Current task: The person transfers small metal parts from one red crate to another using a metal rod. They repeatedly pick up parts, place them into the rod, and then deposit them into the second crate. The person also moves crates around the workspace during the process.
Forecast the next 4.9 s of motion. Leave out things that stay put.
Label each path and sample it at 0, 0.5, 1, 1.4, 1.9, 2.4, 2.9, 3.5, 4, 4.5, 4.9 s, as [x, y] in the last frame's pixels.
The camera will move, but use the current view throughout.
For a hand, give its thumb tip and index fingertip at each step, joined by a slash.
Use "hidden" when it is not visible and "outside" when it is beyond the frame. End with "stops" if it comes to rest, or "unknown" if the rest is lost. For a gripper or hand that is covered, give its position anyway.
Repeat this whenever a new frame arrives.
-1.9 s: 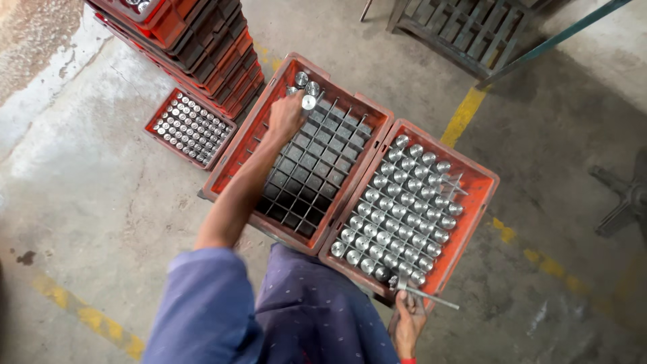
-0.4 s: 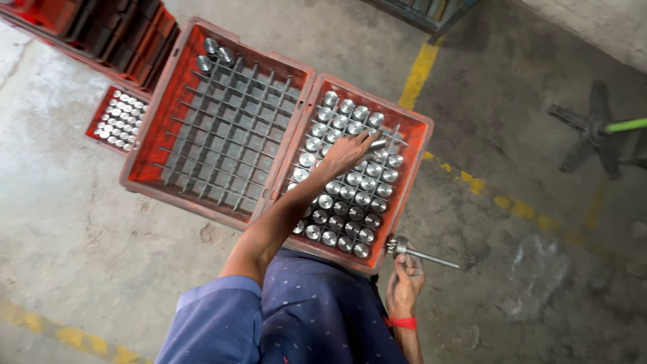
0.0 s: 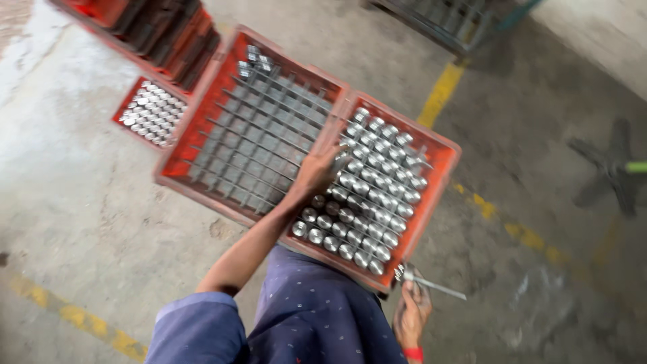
metal rod tool with pronged head: [425, 282] [387, 271] [375, 265] [365, 252] [382, 276] [423, 297] [410, 296] [382, 303] [374, 280] [355, 264] [396, 270]
shiny metal cylinder: [245, 70] [243, 74] [246, 135] [319, 257] [342, 277] [399, 164] [407, 159] stops
shiny metal cylinder: [266, 64] [266, 64] [266, 64] [266, 64] [266, 64] [266, 64] [266, 64] [258, 75] [258, 146] [318, 265] [336, 249]
left hand: [348, 161]/[347, 146] [242, 79]/[240, 58] [270, 151]/[259, 135] [320, 268]/[323, 248] [342, 293]/[350, 270] [399, 174]/[406, 147] [319, 143]/[314, 121] [258, 83]/[254, 64] [281, 162]/[281, 150] [321, 275]/[324, 256] [334, 259]/[342, 234]
right hand: [408, 284]/[416, 272] [369, 274]/[378, 262] [359, 268]/[367, 255] [344, 267]/[353, 242] [364, 287]/[372, 265] [404, 297]/[416, 283] [392, 295]/[401, 282] [363, 302]/[375, 292] [356, 283]/[366, 270] [332, 275]/[344, 251] [373, 275]/[384, 257]

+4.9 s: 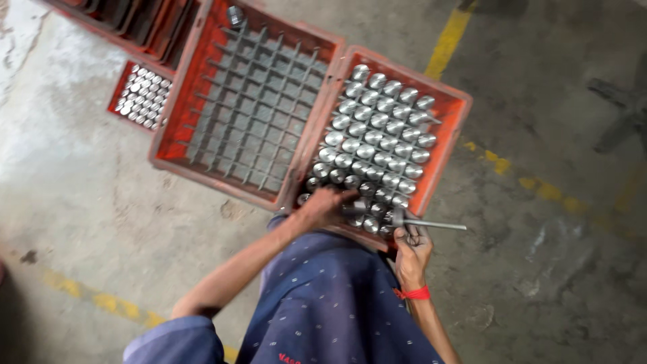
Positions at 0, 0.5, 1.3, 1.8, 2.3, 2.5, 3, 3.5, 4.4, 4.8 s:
metal rod tool with pronged head: [420, 222] [440, 248] [410, 251] [396, 219] [376, 218] [384, 221] [445, 244] [437, 263] [350, 231] [394, 254]
red crate of metal cylinders: [376, 150] [376, 150] [376, 150] [376, 150] [376, 150] [376, 150] [376, 150] [376, 150] [380, 146] [379, 165]
shiny metal cylinder: [354, 206] [430, 117] [434, 123] [434, 123] [434, 123] [434, 123] [434, 123] [434, 123] [434, 123] hidden
shiny metal cylinder: [236, 16] [236, 16] [235, 14] [260, 104] [340, 226] [348, 230] [428, 115] [445, 106] [445, 106] hidden
left hand: [353, 217]/[359, 191] [434, 135]/[453, 111] [243, 19]/outside [287, 113]/[280, 107] [345, 238]/[346, 214] [351, 246]/[353, 222] [430, 131]/[431, 100] [396, 147]/[390, 125] [308, 218]/[321, 202] [349, 256]/[358, 247]
right hand: [395, 229]/[405, 210] [420, 248]/[430, 234] [392, 251]/[400, 242] [376, 225]/[386, 210] [355, 234]/[362, 207] [365, 239]/[371, 214] [439, 251]/[435, 244] [425, 261]/[428, 257] [346, 211]/[340, 211] [374, 241]/[369, 242]

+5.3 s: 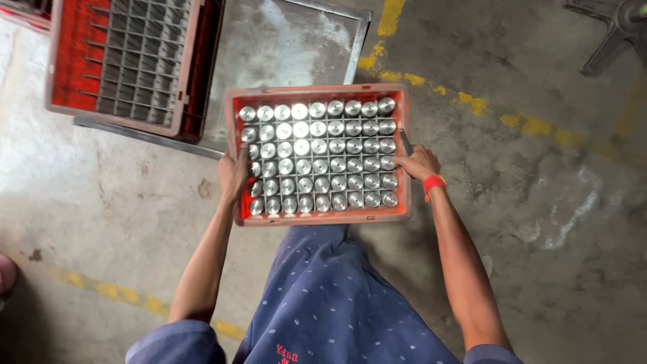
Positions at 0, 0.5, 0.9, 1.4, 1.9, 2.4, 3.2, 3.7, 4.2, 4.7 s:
metal rod tool with pronged head: [406, 145] [394, 165] [417, 185] [444, 169] [467, 155] [487, 143] [448, 182] [448, 230] [280, 111] [262, 85]
red crate of metal cylinders: [318, 155] [303, 169] [314, 202] [431, 175] [442, 130] stops
red crate with grid dividers: [131, 56] [131, 56] [131, 56] [131, 56] [131, 56] [131, 56] [131, 56] [131, 56] [131, 56] [187, 53]
left hand: [247, 142]/[226, 147] [235, 156]/[236, 164] [244, 211]/[244, 220] [398, 154]/[388, 156] [427, 109]/[416, 112] [435, 148]/[427, 138] [333, 234]/[333, 238] [289, 230]/[283, 230] [241, 233]/[235, 240] [153, 153]/[145, 159]
right hand: [390, 161]/[406, 157] [385, 178]/[389, 176] [403, 193]/[400, 186] [465, 184]/[471, 189] [466, 146]/[472, 152] [474, 135]/[474, 148] [431, 170]/[425, 183] [443, 200]/[427, 213] [260, 79]/[260, 86] [241, 85]/[251, 92]

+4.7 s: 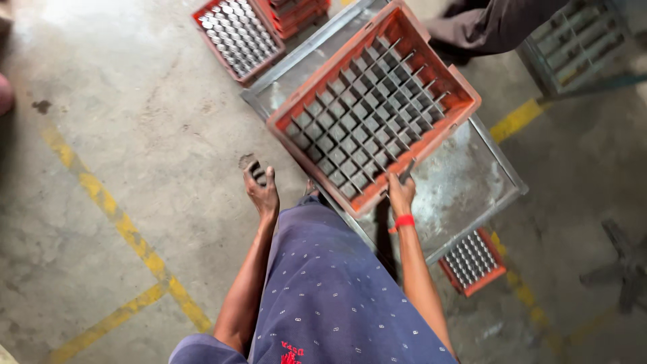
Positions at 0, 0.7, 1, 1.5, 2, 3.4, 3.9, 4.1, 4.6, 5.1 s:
metal rod tool with pronged head: [404, 174] [462, 271] [448, 252] [446, 254] [445, 227] [288, 216] [220, 138] [211, 131] [222, 101] [252, 86]
red crate with grid dividers: [372, 109] [420, 179] [411, 177] [408, 182] [425, 193] [427, 206] stops
left hand: [270, 159]/[254, 154] [301, 192]/[297, 187] [361, 232]/[372, 230] [366, 239]/[364, 228] [324, 272]/[316, 274] [212, 175]/[247, 167] [145, 118]/[191, 107] [153, 86]/[183, 82] [128, 91]/[125, 93] [131, 156]/[126, 161]
right hand: [387, 161]/[388, 168] [467, 245]/[457, 251] [446, 224]/[433, 225] [438, 236]/[431, 230] [427, 215]/[442, 214] [275, 217]/[274, 216] [196, 141]/[199, 133] [199, 129]/[197, 124] [222, 75]/[208, 95] [250, 64]/[253, 76]

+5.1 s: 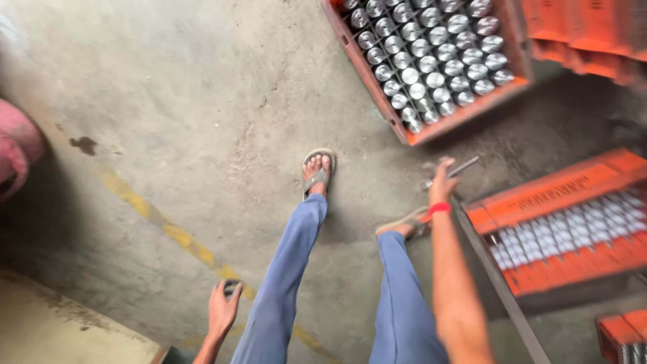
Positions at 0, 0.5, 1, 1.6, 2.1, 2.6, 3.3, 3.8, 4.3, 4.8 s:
metal rod tool with pronged head: [452, 173] [436, 141] [381, 250] [391, 281] outside outside outside outside outside outside
red crate of metal cylinders: [430, 56] [421, 66] [383, 156] [385, 199] outside outside outside outside outside outside
left hand: [247, 273]/[239, 271] [265, 269]/[257, 265] [316, 167]/[307, 150] [379, 137]/[359, 128] [209, 321]/[204, 293] outside outside outside outside outside
right hand: [459, 129]/[446, 133] [411, 114]/[416, 112] [372, 210]/[387, 222] [379, 238]/[373, 238] outside outside outside outside outside outside

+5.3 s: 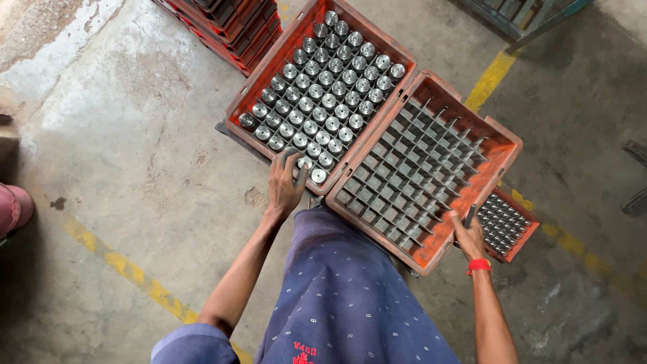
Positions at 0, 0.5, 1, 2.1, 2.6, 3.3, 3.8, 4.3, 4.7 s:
metal rod tool with pronged head: [468, 218] [482, 226] [409, 238] [403, 226] [421, 246] [425, 217] [401, 219] [398, 220] [411, 213]
shiny metal cylinder: [318, 176] [318, 176] [322, 185] [347, 203] [383, 245] [362, 217] [347, 197] stops
shiny metal cylinder: [326, 160] [326, 160] [326, 160] [326, 160] [326, 160] [326, 160] [326, 160] [334, 158] [367, 214]
left hand: [305, 166]/[300, 155] [313, 164]/[310, 153] [329, 183]/[338, 185] [354, 222]/[355, 203] [383, 261]/[388, 241] [342, 217]/[347, 210] [314, 168]/[323, 157] [349, 173]/[347, 169] [368, 223]/[369, 210]
right hand: [453, 214]/[461, 210] [487, 214]/[485, 212] [385, 228]/[391, 215] [373, 229]/[389, 210] [393, 260]/[405, 231] [405, 224]/[413, 210] [379, 221]/[388, 209] [377, 224]/[384, 212] [386, 220]/[395, 206]

